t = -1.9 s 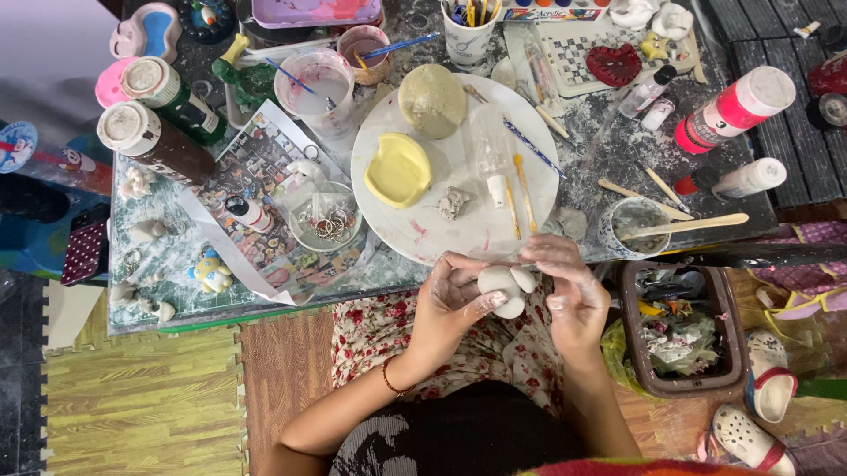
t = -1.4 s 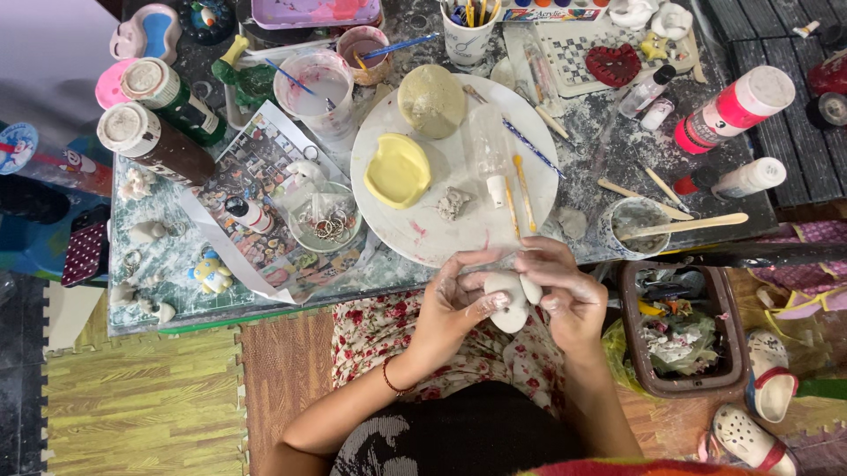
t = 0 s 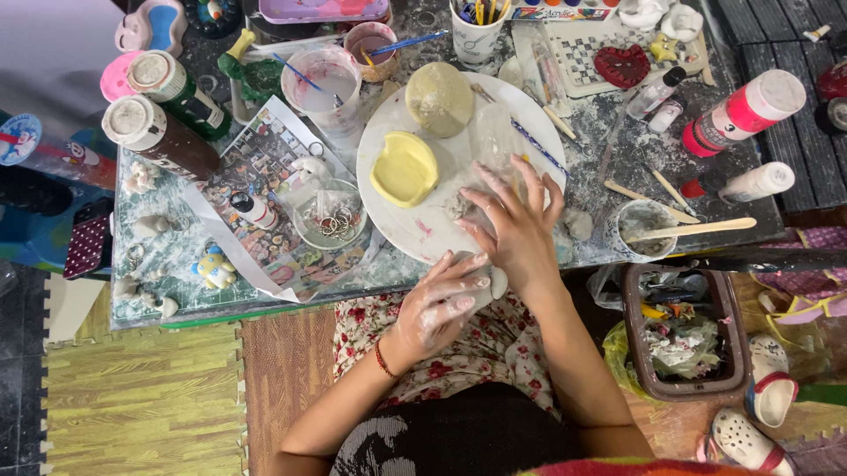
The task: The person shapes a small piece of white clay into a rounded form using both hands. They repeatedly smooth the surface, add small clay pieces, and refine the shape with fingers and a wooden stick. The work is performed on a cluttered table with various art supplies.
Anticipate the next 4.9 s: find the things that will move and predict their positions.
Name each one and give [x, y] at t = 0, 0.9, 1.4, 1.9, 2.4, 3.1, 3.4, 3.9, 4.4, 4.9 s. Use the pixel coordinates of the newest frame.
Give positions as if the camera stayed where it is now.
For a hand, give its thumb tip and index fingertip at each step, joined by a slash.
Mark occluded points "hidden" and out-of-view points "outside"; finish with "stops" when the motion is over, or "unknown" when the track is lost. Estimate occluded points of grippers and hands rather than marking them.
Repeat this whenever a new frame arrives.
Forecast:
rounded pale clay figure: [487, 284] [447, 268] [454, 282] [469, 271] [480, 278] [480, 280] [481, 283] [472, 271] [444, 220] [418, 206]
small oval clay piece: hidden [442, 246] [472, 254] [505, 262] [516, 268] [516, 270] [516, 272] [548, 246] [545, 250] [474, 260]
left hand: [475, 309]/[472, 299] [435, 227]/[492, 261] [444, 256]/[493, 263] [475, 275]/[481, 231] [491, 294]/[487, 250] [484, 284]/[485, 247] [483, 282]/[487, 248] [477, 273]/[474, 240] [451, 235]/[435, 193] [476, 277]/[475, 251]
right hand: [459, 229]/[466, 195] [477, 217]/[483, 194] [514, 211]/[499, 198] [506, 275]/[502, 251] [522, 277]/[513, 256] [526, 272]/[509, 254] [515, 280]/[507, 254] [565, 250]/[538, 229] [557, 257]/[548, 239] [543, 237]/[546, 216]

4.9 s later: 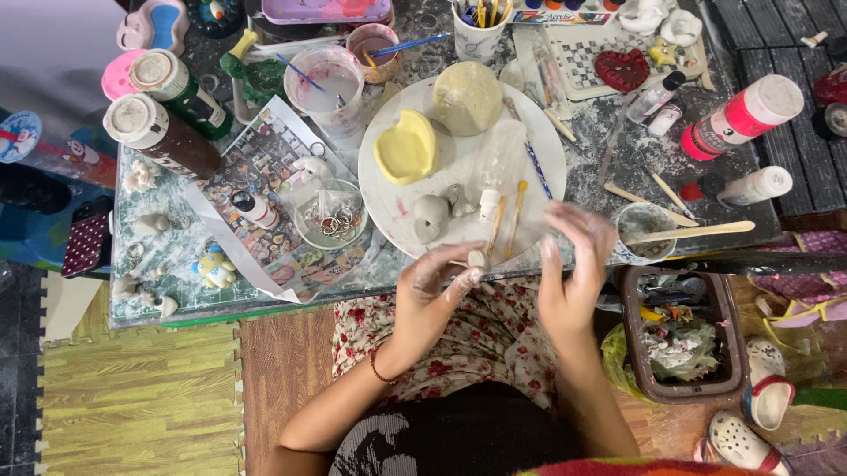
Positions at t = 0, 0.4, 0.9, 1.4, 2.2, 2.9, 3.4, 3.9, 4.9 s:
small oval clay piece: [475, 259] [468, 259] [491, 285] [502, 292] [506, 292] [506, 291] [504, 288] [490, 274] [525, 271]
yellow sculpting stick: [515, 218] [501, 231] [612, 289] [584, 294] [587, 296] [577, 278] [569, 279] [523, 209] [555, 209]
left hand: [477, 277]/[476, 251] [479, 278]/[472, 248] [490, 296]/[497, 271] [497, 308]/[508, 279] [509, 306]/[513, 278] [509, 306]/[513, 278] [508, 303]/[512, 275] [494, 291]/[490, 263] [432, 235]/[398, 192]
right hand: [543, 237]/[547, 216] [506, 274]/[504, 233] [611, 293]/[612, 278] [587, 297]/[587, 291] [593, 301]/[591, 289] [583, 276]/[578, 274] [573, 277]/[571, 274] [501, 259]/[519, 210] [533, 273]/[521, 263]

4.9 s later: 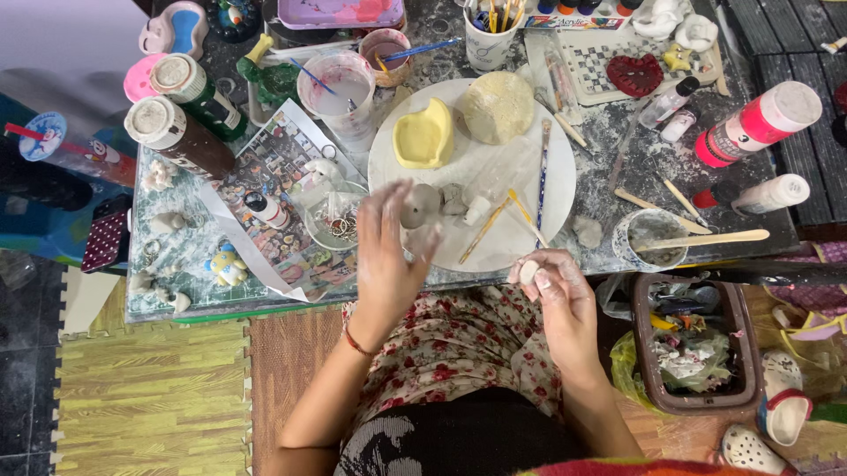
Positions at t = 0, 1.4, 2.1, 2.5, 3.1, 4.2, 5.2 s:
rounded pale clay figure: [421, 206] [487, 288] [499, 295] [505, 299] [510, 306] [505, 288] [504, 287]
small oval clay piece: [529, 272] [516, 282] [531, 292] [535, 298] [540, 306] [533, 285] [531, 288]
left hand: [437, 235]/[404, 192] [479, 301]/[482, 261] [493, 306]/[496, 264] [497, 307]/[502, 266] [503, 316]/[509, 271] [499, 301]/[497, 256] [496, 294]/[499, 256]
right hand: [537, 274]/[525, 265] [509, 294]/[522, 269] [524, 315]/[532, 276] [527, 324]/[528, 283] [557, 330]/[530, 287] [595, 318]/[552, 258] [530, 309]/[532, 275]

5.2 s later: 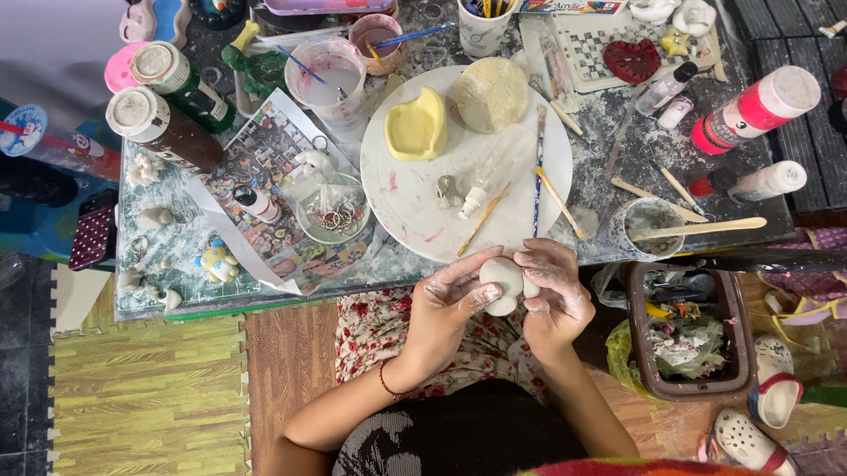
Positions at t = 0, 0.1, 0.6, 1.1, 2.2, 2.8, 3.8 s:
rounded pale clay figure: [502, 284] [502, 284] [502, 281] [500, 280] [495, 319] stops
left hand: [494, 291]/[496, 252] [495, 292]/[496, 252] [495, 294]/[493, 253] [494, 287]/[492, 250] [493, 290]/[509, 302] [491, 285]/[509, 290] [490, 287]/[505, 290]
right hand: [529, 306]/[530, 271] [526, 308]/[530, 272] [541, 311]/[535, 268] [566, 279]/[527, 256] [493, 324]/[491, 288] [495, 312]/[485, 284] [495, 315]/[484, 287]

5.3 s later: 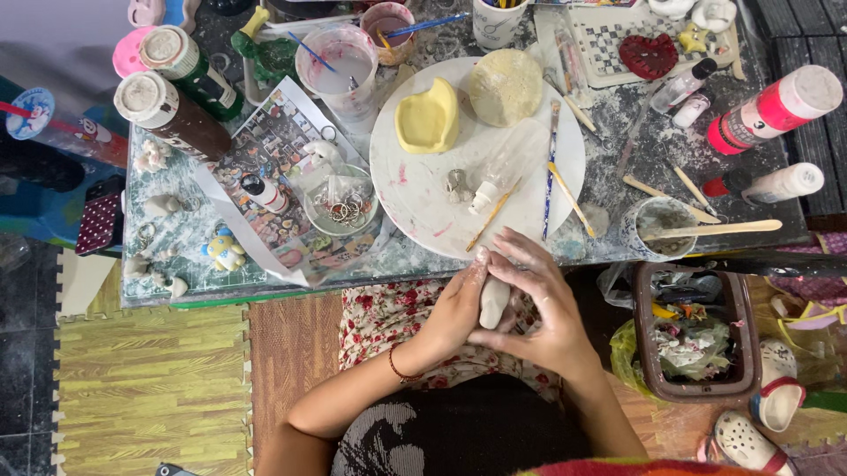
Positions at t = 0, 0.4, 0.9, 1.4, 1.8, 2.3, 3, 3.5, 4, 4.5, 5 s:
rounded pale clay figure: [494, 299] [515, 279] [504, 266] [471, 241] [462, 237] [441, 235] stops
small oval clay piece: hidden [543, 278] [526, 268] [502, 252] [484, 240] [462, 225] stops
rough gray clay lump: [458, 185] [458, 185] [458, 185] [458, 185] [458, 185] [458, 185] [444, 189] [469, 205] [479, 213] [453, 180] [428, 184]
left hand: [481, 261]/[509, 280] [504, 282]/[507, 252] [494, 280]/[492, 245] [469, 254]/[461, 217] [461, 254]/[460, 219] [431, 239]/[430, 210] [444, 199]/[441, 169] [460, 214]/[455, 183] [478, 221]/[474, 211] [439, 185]/[444, 188] [421, 183]/[427, 182]
right hand: [474, 341]/[497, 271] [521, 308]/[534, 255] [502, 289]/[513, 246] [520, 237]/[520, 218] [507, 220]/[495, 199] [503, 237]/[509, 219] [501, 224]/[504, 214] [480, 215]/[487, 206] [487, 220]/[489, 212] [465, 184]/[479, 166] [439, 192]/[442, 178]

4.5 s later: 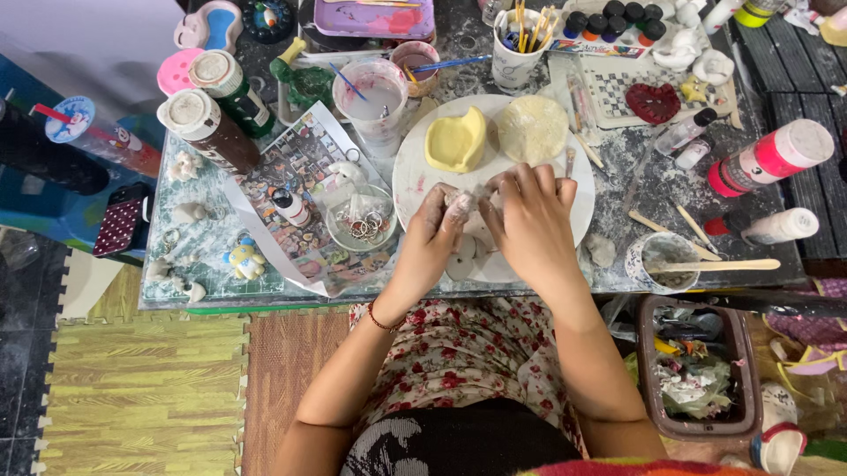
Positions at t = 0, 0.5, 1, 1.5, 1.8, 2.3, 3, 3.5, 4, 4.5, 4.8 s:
rough gray clay lump: [474, 201] [453, 202] [408, 191] [403, 180] [407, 188] [400, 178] [386, 176] [372, 61] [378, 73] [389, 100] [390, 172]
left hand: [461, 205]/[465, 208] [446, 201]/[451, 201] [407, 202]/[406, 184] [395, 189]/[419, 182] [399, 187]/[427, 186] [395, 183]/[406, 193] [385, 183]/[384, 171] [351, 172]/[340, 158] [351, 174]/[344, 159] [357, 171]/[351, 155] [370, 191]/[366, 174]
right hand: [484, 206]/[498, 190] [463, 210]/[466, 198] [425, 207]/[433, 188] [420, 179]/[415, 161] [420, 182]/[409, 165] [419, 196]/[399, 171] [403, 169]/[405, 156] [371, 64]/[372, 53] [381, 80]/[379, 67] [392, 110]/[390, 98] [405, 182]/[410, 163]

